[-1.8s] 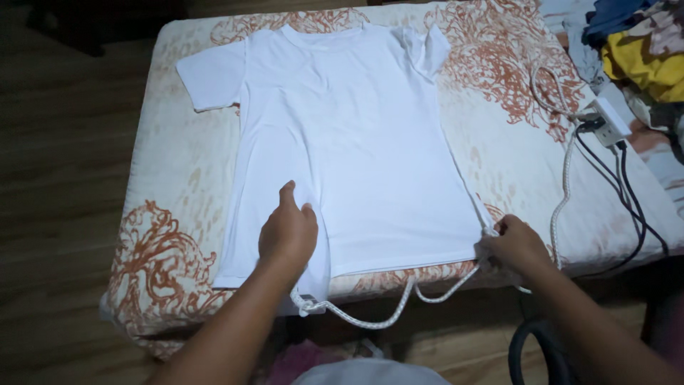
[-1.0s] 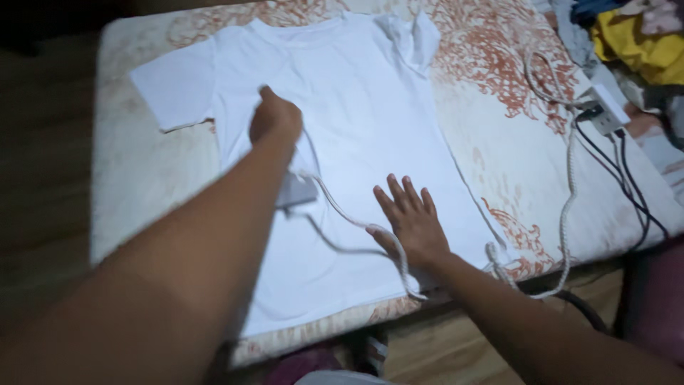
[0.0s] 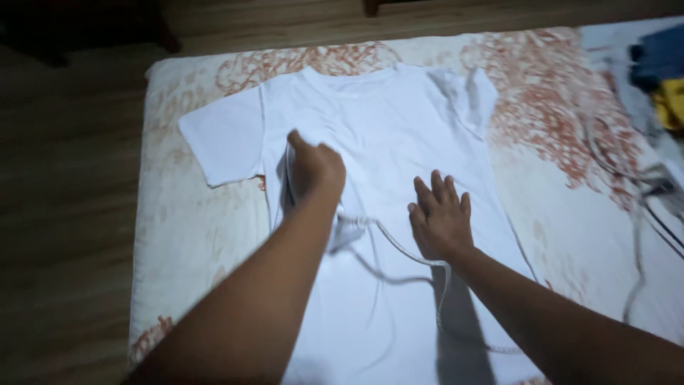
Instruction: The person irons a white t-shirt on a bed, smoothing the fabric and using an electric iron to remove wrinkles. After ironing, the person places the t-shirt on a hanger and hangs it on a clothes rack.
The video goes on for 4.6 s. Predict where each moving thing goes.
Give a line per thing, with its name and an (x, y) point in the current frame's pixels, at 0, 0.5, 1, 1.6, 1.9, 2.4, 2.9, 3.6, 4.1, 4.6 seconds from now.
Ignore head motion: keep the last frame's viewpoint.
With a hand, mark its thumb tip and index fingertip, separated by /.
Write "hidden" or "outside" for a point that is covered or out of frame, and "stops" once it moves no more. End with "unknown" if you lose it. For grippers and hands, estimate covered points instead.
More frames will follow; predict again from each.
white t-shirt: (385, 230) (385, 230) (385, 230) (385, 230) (385, 230) (385, 230) (385, 230) (362, 211) (357, 216) (368, 215)
white electric iron: (321, 198) (268, 108) (332, 179) (271, 114) (289, 139) (345, 153) (335, 138) (329, 99) (349, 145) (387, 133)
left hand: (321, 145)/(294, 134) (275, 59)/(262, 50) (337, 135)/(316, 119) (279, 71)/(261, 59) (297, 92)/(279, 78) (358, 110)/(343, 95) (344, 93)/(327, 79) (335, 54)/(328, 42) (360, 105)/(348, 91) (402, 92)/(388, 76)
right hand: (413, 209)/(421, 179) (378, 154)/(380, 123) (409, 139)/(417, 110) (407, 137)/(412, 110) (408, 141)/(412, 112) (408, 144)/(410, 114) (427, 115)/(425, 106) (467, 108)/(474, 112) (480, 116)/(477, 117) (480, 114)/(482, 109)

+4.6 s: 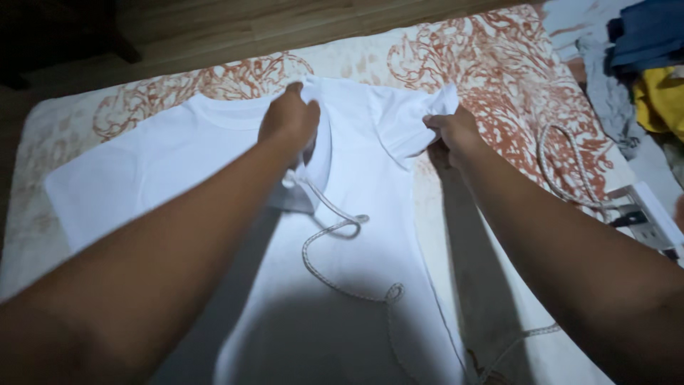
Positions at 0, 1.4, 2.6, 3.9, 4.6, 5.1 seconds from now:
white t-shirt: (294, 251) (283, 283) stops
white electric iron: (305, 155) (276, 189) (385, 375) (339, 172) outside outside
left hand: (314, 104)/(299, 83) (262, 136)/(249, 121) (388, 304)/(351, 280) (343, 139)/(331, 125) (445, 330)/(404, 297) outside/(431, 364)
right hand: (426, 117)/(429, 111) (416, 217)/(440, 189) (490, 310)/(485, 294) (454, 346)/(476, 337) outside outside

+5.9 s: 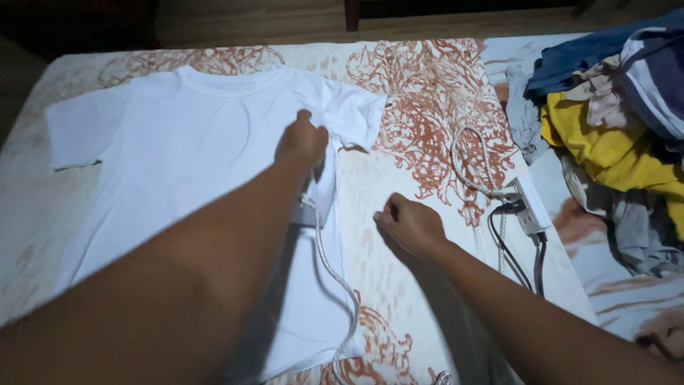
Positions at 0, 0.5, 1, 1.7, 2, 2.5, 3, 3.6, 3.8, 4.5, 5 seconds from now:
white t-shirt: (219, 198) (219, 198) (215, 206) (235, 200) (217, 187) (215, 186) (224, 175) (213, 189) (213, 182) (241, 188) (220, 183)
white electric iron: (312, 176) (295, 206) (262, 189) (285, 102) (296, 124) (291, 166) (303, 108) (289, 173) (295, 163) (332, 118) (352, 148)
left hand: (320, 128)/(305, 114) (306, 163)/(291, 147) (268, 142)/(253, 130) (287, 64)/(287, 55) (304, 87)/(295, 74) (302, 123)/(291, 110) (309, 66)/(302, 58) (299, 128)/(286, 117) (308, 122)/(297, 107) (341, 75)/(332, 64) (357, 110)/(344, 94)
right hand: (375, 216)/(391, 218) (360, 145)/(365, 128) (371, 151)/(378, 136) (365, 124)/(382, 99) (361, 129)/(374, 100) (368, 133)/(373, 108) (373, 139)/(388, 149) (373, 156)/(385, 156) (372, 156)/(382, 155) (375, 156)/(384, 154) (389, 165)/(391, 164)

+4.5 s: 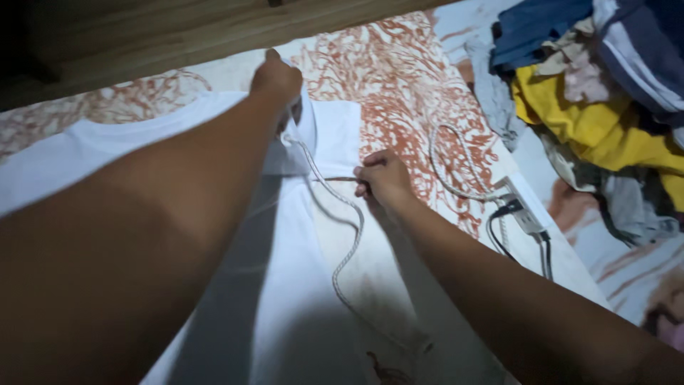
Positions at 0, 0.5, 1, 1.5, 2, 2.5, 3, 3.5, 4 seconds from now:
white t-shirt: (203, 267) (171, 275) stops
white electric iron: (291, 126) (328, 165) (342, 155) (340, 156) (365, 176) (355, 170) (326, 117) (372, 202) (380, 117)
left hand: (289, 71)/(274, 58) (323, 119)/(302, 99) (346, 103)/(329, 83) (334, 103)/(311, 86) (323, 185)/(309, 175) (293, 218)/(296, 204) (296, 221)/(299, 207) (297, 224)/(300, 207) (296, 202)/(292, 178)
right hand: (357, 169)/(366, 163) (376, 178)/(379, 174) (385, 181)/(383, 182) (391, 169)/(383, 168) (359, 148)/(358, 129) (334, 142)/(341, 112) (301, 87)/(305, 59) (355, 173)/(363, 136) (365, 89)/(368, 74)

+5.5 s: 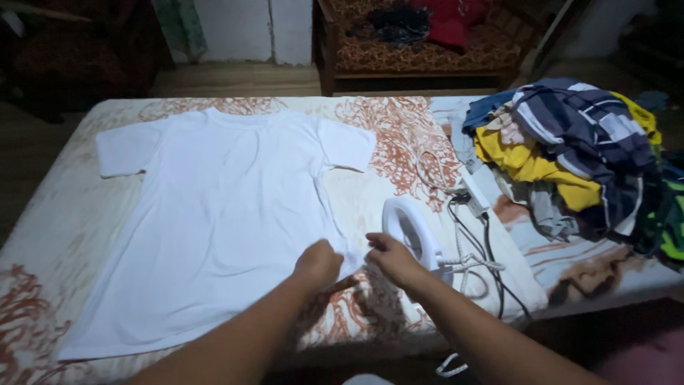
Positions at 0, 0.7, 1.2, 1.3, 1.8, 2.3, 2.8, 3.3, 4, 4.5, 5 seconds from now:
white t-shirt: (230, 219) (261, 212) (251, 170) (255, 156) (223, 86) (235, 39) (226, 50) (259, 201) (255, 93) (244, 36) (255, 186)
left hand: (340, 258)/(330, 260) (326, 141)/(331, 127) (216, 7)/outside outside outside outside outside (175, 241)/(173, 265) (149, 27)/(163, 31) outside (167, 231)/(158, 230)
right hand: (366, 252)/(366, 234) (327, 153)/(317, 143) (307, 195)/(304, 204) (321, 163)/(311, 173) (343, 81)/(345, 97) outside (401, 47)/(376, 43) (364, 231)/(354, 244) (344, 34)/(328, 28) outside (348, 221)/(344, 209)

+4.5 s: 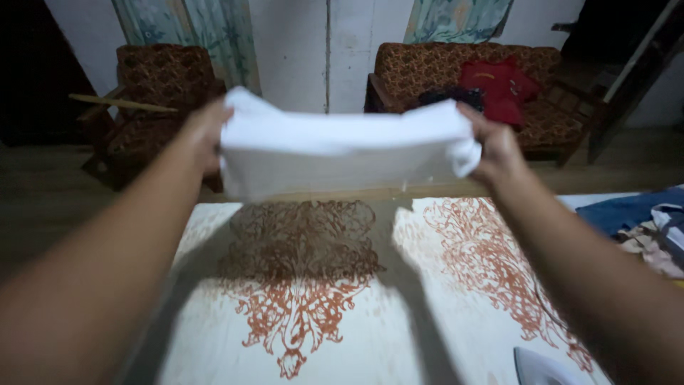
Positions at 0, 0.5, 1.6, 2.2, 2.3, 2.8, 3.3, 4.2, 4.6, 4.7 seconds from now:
white t-shirt: (342, 155) (336, 312) (338, 365) outside outside outside outside (354, 362) (348, 355) (350, 352)
white electric iron: (550, 370) (550, 370) (550, 370) (550, 370) (550, 370) outside outside (323, 344) (320, 291) (322, 281)
left hand: (232, 105)/(246, 107) (236, 372)/(224, 365) outside outside outside outside outside (251, 278)/(268, 274) (223, 256)/(218, 249) (223, 265)/(221, 259)
right hand: (468, 123)/(452, 107) (458, 377)/(446, 352) outside outside outside outside/(572, 383) outside (302, 317)/(321, 312) (301, 265)/(311, 270) (302, 258)/(311, 263)

